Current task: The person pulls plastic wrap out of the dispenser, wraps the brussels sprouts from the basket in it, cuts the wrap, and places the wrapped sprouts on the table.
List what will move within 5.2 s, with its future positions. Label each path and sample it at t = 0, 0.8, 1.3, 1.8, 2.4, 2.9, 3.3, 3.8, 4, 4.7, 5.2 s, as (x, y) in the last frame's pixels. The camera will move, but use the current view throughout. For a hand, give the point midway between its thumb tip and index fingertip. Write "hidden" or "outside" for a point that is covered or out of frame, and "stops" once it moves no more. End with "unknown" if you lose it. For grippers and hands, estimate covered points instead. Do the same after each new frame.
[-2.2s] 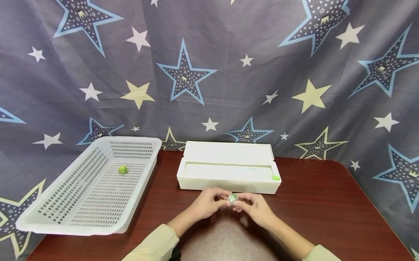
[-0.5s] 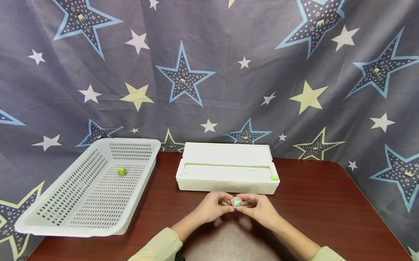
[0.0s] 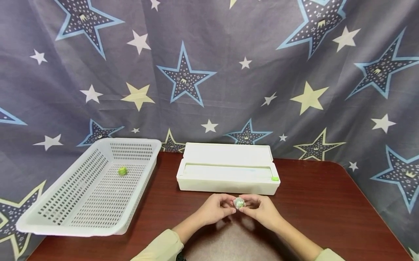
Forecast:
plastic-wrapped brussels sprout: (239, 203) (251, 202) (262, 200) (280, 198) (290, 192) (289, 191) (287, 190) (289, 190) (289, 190) (289, 191) (292, 195)
left hand: (232, 205) (225, 202) (221, 201) (219, 201) (214, 200) stops
right hand: (234, 203) (247, 201) (258, 199) (275, 196) (285, 191) (286, 190) (284, 189) (285, 189) (285, 189) (285, 188) (287, 185)

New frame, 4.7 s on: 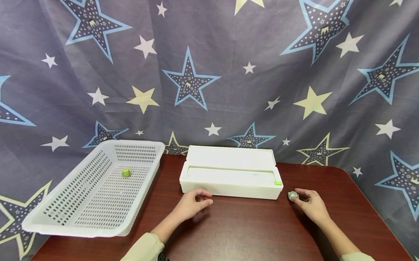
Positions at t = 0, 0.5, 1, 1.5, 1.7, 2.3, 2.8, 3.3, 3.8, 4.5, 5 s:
left hand: (208, 198) (198, 187) (187, 178) (188, 176) (188, 176) (187, 175) (188, 169) (188, 167) (188, 166) (187, 162) (187, 160)
right hand: (288, 193) (290, 189) (290, 184) (277, 180) (274, 180) (266, 182) (267, 182) (267, 181) (267, 176) (268, 171) (268, 168)

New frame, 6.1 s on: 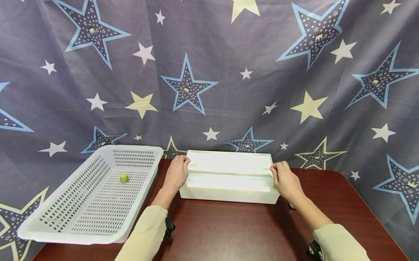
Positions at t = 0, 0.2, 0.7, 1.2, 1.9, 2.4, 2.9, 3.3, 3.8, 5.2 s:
left hand: (185, 160) (185, 158) (184, 158) (183, 156) (182, 157) (180, 157) (178, 161) (177, 162) (176, 163) (171, 170)
right hand: (267, 169) (267, 168) (268, 167) (269, 166) (272, 166) (274, 167) (276, 168) (277, 169) (280, 170) (287, 177)

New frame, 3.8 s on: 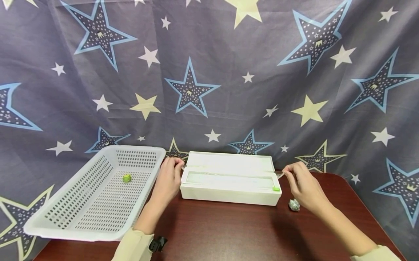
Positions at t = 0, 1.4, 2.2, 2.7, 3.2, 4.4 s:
clear plastic wrap sheet: (232, 174) (232, 177) (233, 180) (232, 182) (232, 187) (232, 206)
left hand: (178, 163) (174, 169) (172, 177) (172, 180) (171, 188) (168, 220)
right hand: (280, 171) (287, 178) (290, 181) (290, 187) (291, 197) (291, 229)

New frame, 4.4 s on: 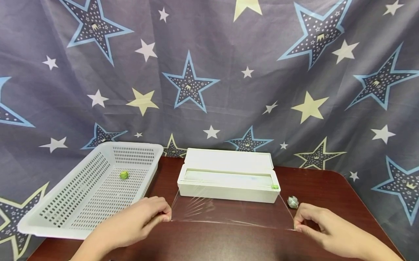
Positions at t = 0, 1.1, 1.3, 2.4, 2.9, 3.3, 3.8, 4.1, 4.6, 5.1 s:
clear plastic wrap sheet: (230, 204) (229, 221) stops
left hand: (165, 219) (170, 249) (171, 252) (176, 255) (174, 252) (175, 250) (174, 250) (172, 251) (176, 242) (153, 191)
right hand: (291, 228) (284, 255) (282, 258) (272, 260) stops

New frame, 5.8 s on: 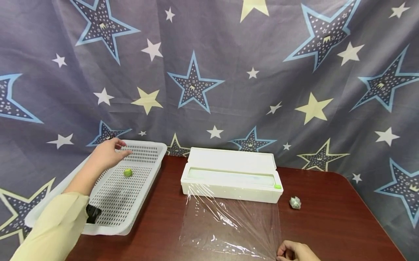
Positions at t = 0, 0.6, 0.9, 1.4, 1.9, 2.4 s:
left hand: (125, 148) (128, 152) (127, 160) (126, 165) (122, 170) (126, 172)

